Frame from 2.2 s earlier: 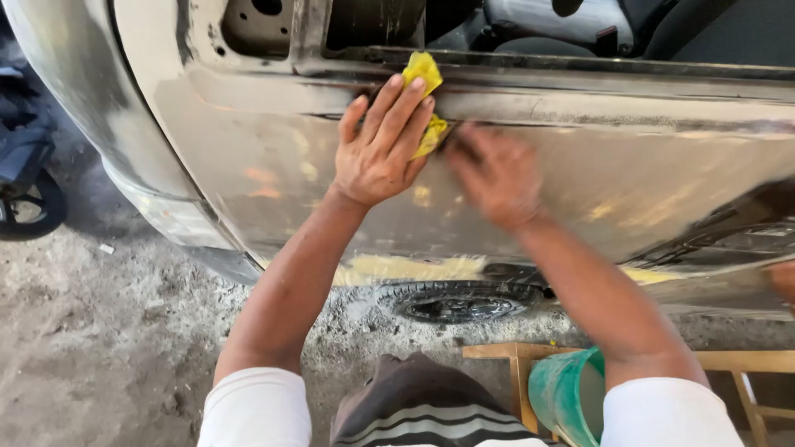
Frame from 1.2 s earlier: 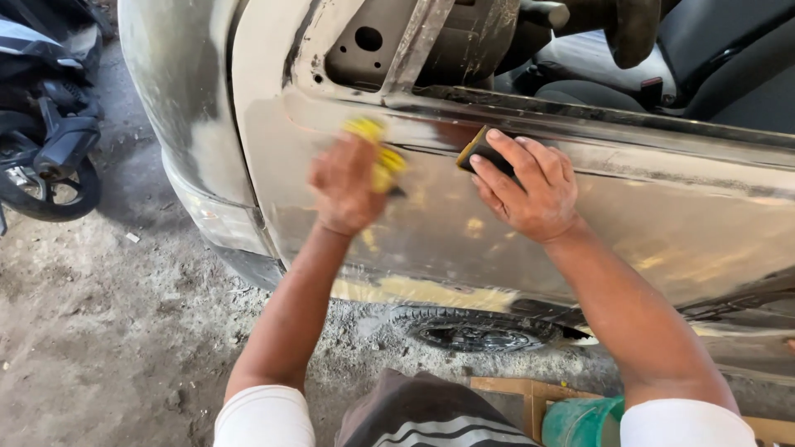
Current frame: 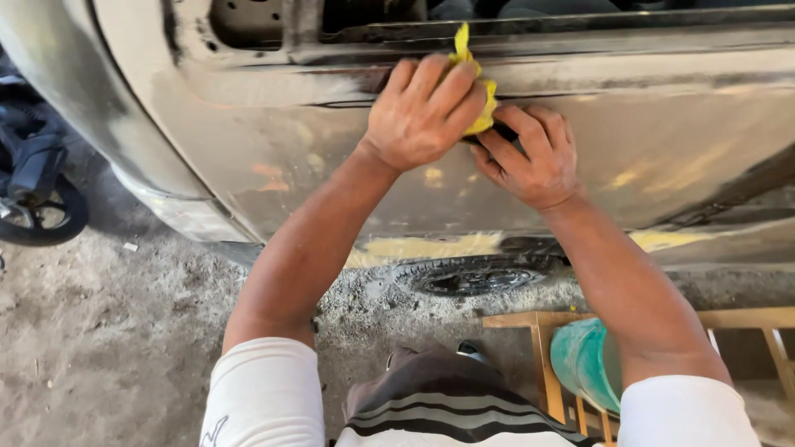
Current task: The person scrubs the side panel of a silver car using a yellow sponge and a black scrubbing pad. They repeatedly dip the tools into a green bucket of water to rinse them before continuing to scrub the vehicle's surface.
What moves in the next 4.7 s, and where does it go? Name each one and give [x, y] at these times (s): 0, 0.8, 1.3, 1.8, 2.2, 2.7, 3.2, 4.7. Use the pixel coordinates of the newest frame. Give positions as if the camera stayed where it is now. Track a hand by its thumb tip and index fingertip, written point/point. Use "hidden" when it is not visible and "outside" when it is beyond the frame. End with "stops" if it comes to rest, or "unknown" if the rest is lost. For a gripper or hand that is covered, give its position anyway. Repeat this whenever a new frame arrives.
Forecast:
yellow and grey sponge cloth: [472, 89] [614, 224] [655, 272] [623, 302] [618, 302] [612, 302] [606, 302] hidden
black scrubbing pad: [502, 129] [649, 246] [680, 295] [642, 342] [640, 340] [637, 337] [635, 334] hidden
left hand: [468, 108]/[479, 82] [618, 194]/[626, 208] [663, 248]/[666, 261] [633, 300]/[618, 299] [623, 316]/[612, 308] [607, 325]/[595, 318] [617, 309]/[608, 297] [605, 308]/[592, 299]
right hand: [480, 136]/[480, 127] [672, 254]/[664, 238] [698, 300]/[697, 296] [636, 336]/[636, 340] [628, 343]/[617, 353] [632, 340]/[627, 353] [638, 335]/[632, 338] [610, 311]/[617, 310]

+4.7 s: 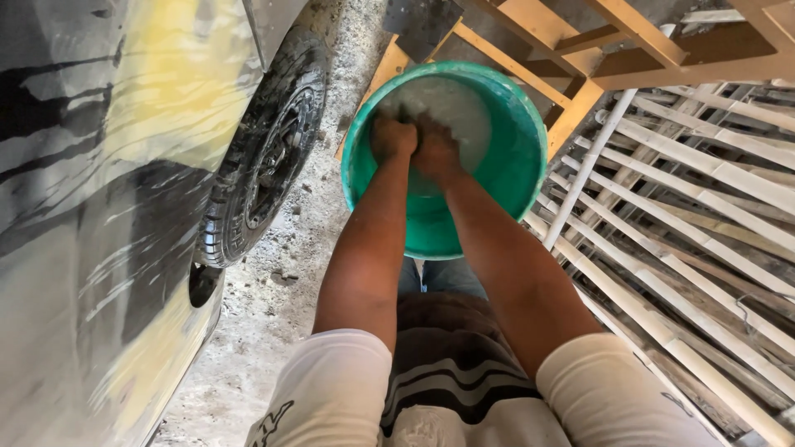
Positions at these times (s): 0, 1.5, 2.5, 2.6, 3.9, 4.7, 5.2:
yellow and grey sponge cloth: hidden [444, 156] [433, 231] [422, 237] hidden hidden hidden
black scrubbing pad: hidden hidden [414, 224] [395, 238] outside outside outside
left hand: [407, 116]/[390, 118] [432, 146]/[428, 149] [429, 229]/[406, 230] [411, 244]/[388, 242] outside outside outside
right hand: [409, 135]/[414, 121] [455, 135]/[442, 135] [417, 202]/[406, 210] [404, 211]/[394, 219] unknown

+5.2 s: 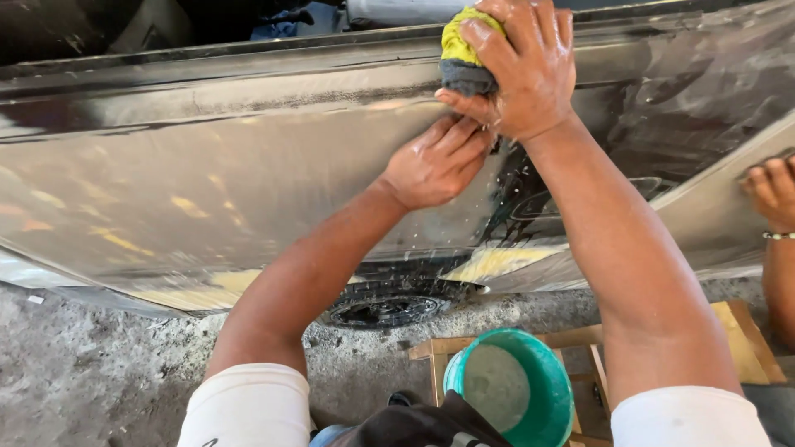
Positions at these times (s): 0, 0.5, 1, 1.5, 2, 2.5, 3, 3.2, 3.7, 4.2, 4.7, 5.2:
yellow and grey sponge cloth: [467, 55] [479, 62] [473, 67] [425, 87] [355, 85] [353, 88] [361, 86] [359, 86] [188, 79] [313, 95] [308, 94] [252, 88]
black scrubbing pad: [486, 137] [511, 161] [422, 172] [367, 173] [329, 176] [318, 185] [301, 192] [305, 200] [306, 201] [210, 132] [275, 116] [247, 126]
left hand: [465, 179]/[479, 155] [493, 202]/[508, 176] [398, 192]/[412, 171] [354, 184]/[359, 174] [315, 189]/[320, 176] [303, 197]/[309, 184] [293, 203]/[294, 193] [288, 210]/[300, 200] [298, 228]/[301, 220] [227, 156]/[209, 141] [273, 152]/[276, 139] [241, 158]/[244, 138]
right hand: [446, 90]/[472, 28] [466, 77]/[477, 29] [455, 87]/[465, 44] [405, 111]/[413, 80] [335, 102]/[341, 64] [335, 101]/[345, 66] [343, 96]/[355, 65] [342, 97]/[354, 66] [192, 120]/[164, 94] [303, 111]/[289, 90] [300, 105]/[294, 76] [238, 94]/[239, 68]

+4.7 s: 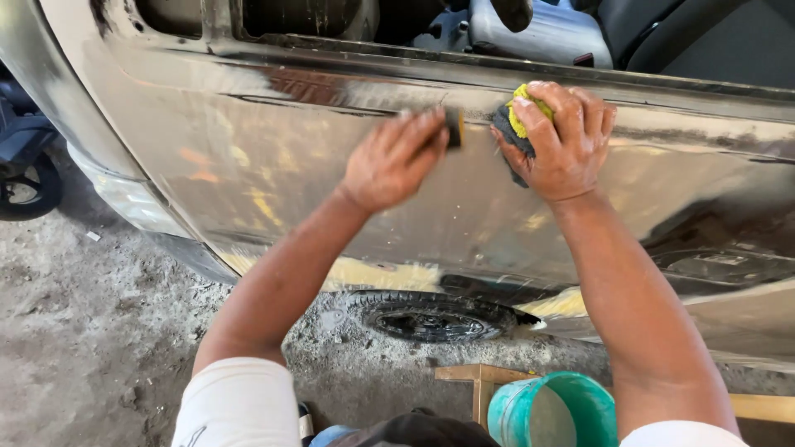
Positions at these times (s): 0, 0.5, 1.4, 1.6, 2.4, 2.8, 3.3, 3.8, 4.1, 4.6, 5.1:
yellow and grey sponge cloth: [520, 120] [483, 106] [455, 99] [459, 91] [469, 99] [474, 96] [470, 98] [472, 97] [470, 97] [471, 99] [475, 94]
black scrubbing pad: [448, 129] [420, 133] [378, 135] [366, 193] [341, 138] [335, 213] [358, 222] [382, 225] [411, 192] [400, 205] [423, 223]
left hand: [431, 162]/[444, 150] [401, 161]/[415, 143] [366, 156]/[374, 148] [354, 198]/[356, 192] [323, 165]/[335, 154] [326, 213]/[335, 209] [346, 225]/[352, 220] [366, 219]/[383, 214] [397, 189]/[402, 179] [389, 198]/[403, 193] [407, 225]/[416, 218]
right hand: [501, 128]/[520, 103] [458, 108]/[484, 87] [439, 103]/[455, 77] [441, 101]/[459, 73] [450, 105]/[473, 82] [453, 101]/[478, 78] stops

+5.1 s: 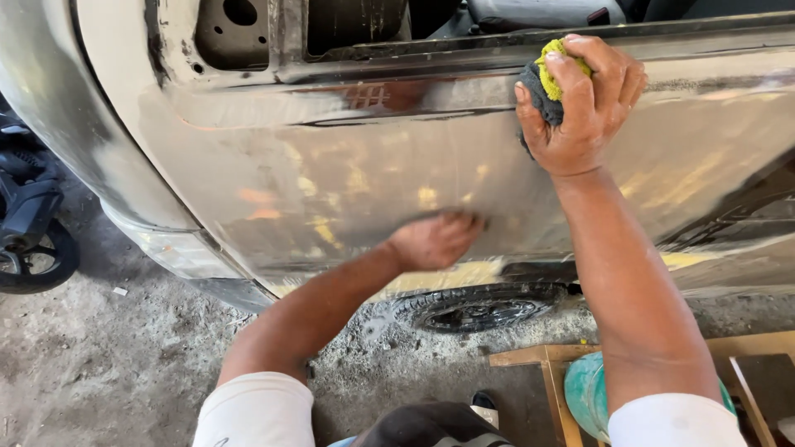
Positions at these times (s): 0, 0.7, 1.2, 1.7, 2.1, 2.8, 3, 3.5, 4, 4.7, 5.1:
yellow and grey sponge cloth: [547, 82] [547, 88] [551, 89] [553, 86] [554, 84] [407, 123] stops
black scrubbing pad: [477, 222] [412, 148] [355, 149] [305, 134] [324, 219] [299, 114] [266, 115] [237, 115] [329, 107] [221, 115] [228, 127]
left hand: [460, 228]/[470, 218] [402, 171]/[406, 153] [348, 177]/[354, 167] [303, 168]/[305, 153] [314, 232]/[320, 217] [308, 139]/[284, 114] [302, 141]/[278, 117] [279, 135]/[252, 120] [338, 135]/[312, 110] [267, 130]/[237, 113] [281, 135]/[255, 119]
right hand: [520, 91]/[551, 64] [520, 94]/[547, 68] [525, 97]/[551, 70] [528, 95]/[554, 68] [526, 85]/[554, 61] [390, 132]/[398, 110] [391, 134]/[398, 112] [388, 139]/[400, 113] stops

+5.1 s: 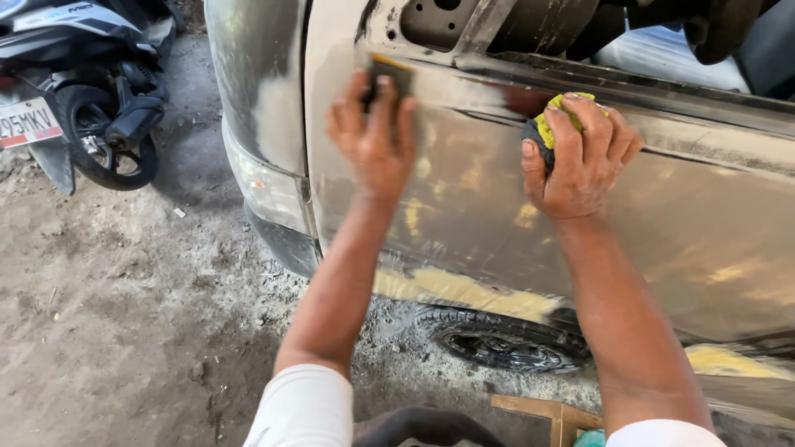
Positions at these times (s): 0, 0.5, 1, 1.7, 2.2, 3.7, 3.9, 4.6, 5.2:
black scrubbing pad: [388, 82] [460, 82] [450, 110] [390, 100] [434, 81] [477, 85] [417, 70] [419, 72] [444, 83]
left hand: [429, 103]/[413, 82] [466, 108]/[448, 82] [437, 127]/[429, 101] [405, 113]/[392, 91] [444, 102]/[424, 82] [471, 97]/[457, 83] [445, 87]/[439, 71] [455, 90]/[445, 74] [456, 89]/[444, 72]
right hand: [528, 140]/[549, 110] [531, 138]/[553, 108] [527, 139]/[554, 117] [527, 131]/[550, 109] [525, 133]/[546, 114] [520, 143]/[539, 120] stops

